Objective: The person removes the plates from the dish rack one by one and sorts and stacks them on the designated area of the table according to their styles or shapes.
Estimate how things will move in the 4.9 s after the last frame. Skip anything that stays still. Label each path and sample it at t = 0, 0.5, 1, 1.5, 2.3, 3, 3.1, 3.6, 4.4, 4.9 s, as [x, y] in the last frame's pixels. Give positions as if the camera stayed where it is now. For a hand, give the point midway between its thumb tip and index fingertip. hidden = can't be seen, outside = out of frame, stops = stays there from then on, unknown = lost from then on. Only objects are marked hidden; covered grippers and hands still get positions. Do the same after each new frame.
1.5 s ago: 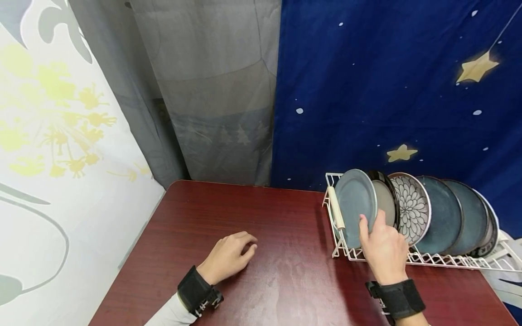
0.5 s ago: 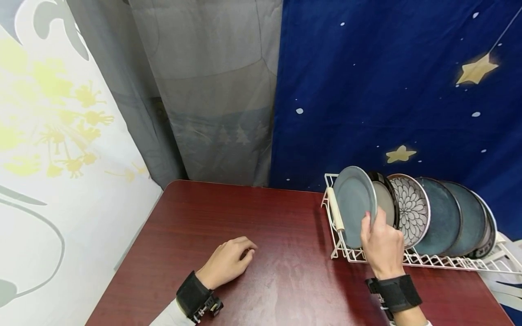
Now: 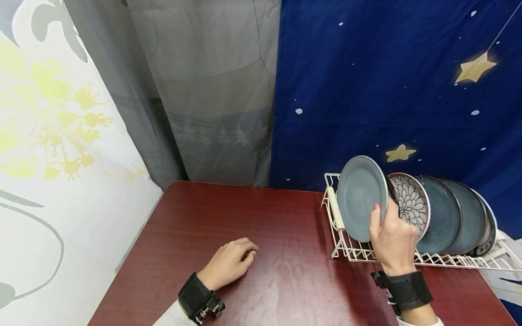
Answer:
light blue plate: [362, 198] [374, 195] [379, 196] [367, 208] [342, 214] [327, 216] [324, 216] [314, 219] [305, 220] [300, 222]
left hand: [261, 251] [260, 253] [262, 252] [264, 253] [264, 239] [267, 217] [269, 215] [278, 211] [278, 216] [273, 218]
right hand: [386, 202] [404, 201] [411, 202] [402, 217] [381, 218] [366, 218] [364, 219] [354, 220] [347, 218] [345, 222]

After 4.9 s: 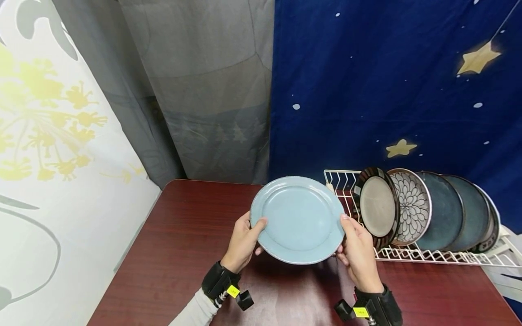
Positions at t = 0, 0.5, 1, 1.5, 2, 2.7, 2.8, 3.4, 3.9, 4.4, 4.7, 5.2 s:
light blue plate: [298, 220] [280, 214] [265, 215] [249, 212] [236, 211] [217, 209] [215, 210] [210, 212] [208, 213] stops
left hand: [271, 217] [255, 214] [241, 216] [227, 216] [214, 216] [198, 217] [196, 218] [191, 219] [191, 219] [190, 220] [190, 221] [185, 224]
right hand: [344, 220] [350, 215] [349, 217] [352, 216] [357, 216] [362, 216] [363, 216] [369, 215] stops

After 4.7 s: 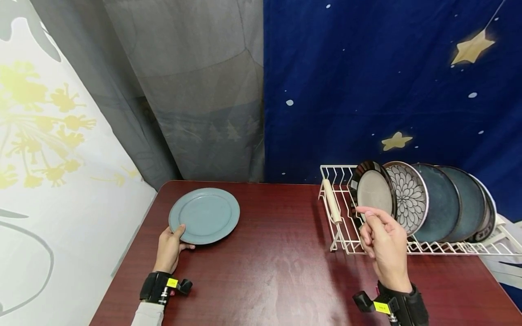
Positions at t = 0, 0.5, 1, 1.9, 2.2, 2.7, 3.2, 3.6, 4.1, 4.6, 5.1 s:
cream plate with dark striped rim: [374, 201] [374, 201] [374, 201] [374, 201] [373, 201] [374, 200] [377, 200] [384, 195] [387, 192] [373, 192] [361, 189]
left hand: [187, 222] [181, 225] [177, 225] [202, 209] [208, 211] stops
right hand: [368, 211] [368, 212] [367, 212] [393, 205] [398, 202] [401, 205] [405, 205] [416, 202] [425, 206] [407, 205] [395, 205]

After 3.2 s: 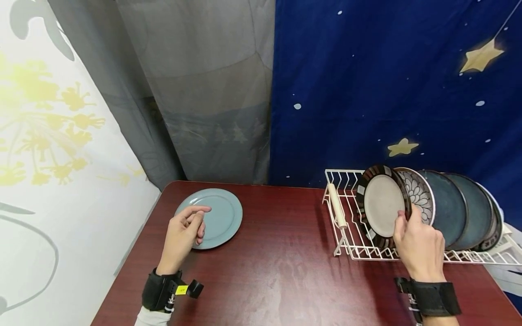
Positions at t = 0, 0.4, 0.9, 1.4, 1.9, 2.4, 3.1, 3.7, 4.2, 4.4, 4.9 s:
cream plate with dark striped rim: [383, 206] [391, 201] [395, 198] [380, 197] [369, 194] [357, 195] [338, 199] [329, 202] [319, 205] [315, 207] [303, 212]
left hand: [210, 211] [209, 211] [209, 211] [209, 212] [212, 213] [213, 213] [219, 214] [230, 202] [245, 201] [252, 202] [263, 205]
right hand: [411, 211] [422, 208] [432, 212] [414, 211] [402, 211] [394, 211] [376, 210] [367, 210] [358, 212] [352, 213] [342, 215]

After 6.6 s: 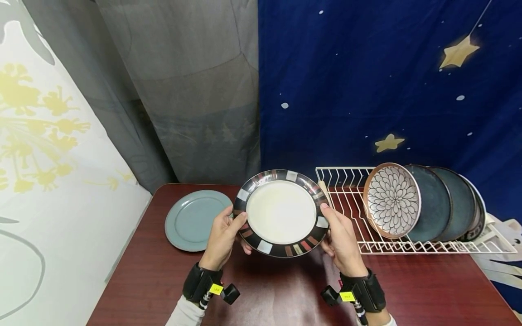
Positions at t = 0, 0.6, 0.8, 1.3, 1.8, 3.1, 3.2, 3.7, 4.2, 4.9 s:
cream plate with dark striped rim: [281, 213] [264, 208] [257, 208] [240, 208] [223, 208] [201, 216] stops
left hand: [251, 211] [235, 211] [229, 212] [213, 215] [198, 217] [178, 226] stops
right hand: [325, 213] [333, 204] [335, 204] [343, 204] [350, 203] [357, 202] [357, 202] [357, 203] [361, 202] [370, 202]

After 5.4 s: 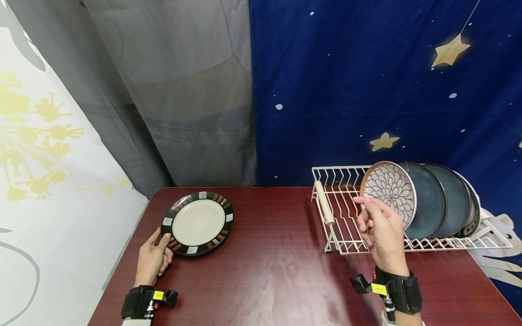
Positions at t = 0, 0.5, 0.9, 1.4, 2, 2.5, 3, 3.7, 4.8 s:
white floral plate with brown rim: [389, 198] [389, 198] [389, 198] [388, 199] [394, 194] [396, 190] [383, 190] [360, 190] [322, 191]
left hand: [167, 230] [173, 225] [184, 220] [200, 219] [201, 221] [203, 220] [206, 219] [211, 210] [233, 195]
right hand: [365, 201] [385, 199] [414, 195] [419, 209] [427, 204] [432, 206] [413, 207] [389, 205] [354, 201]

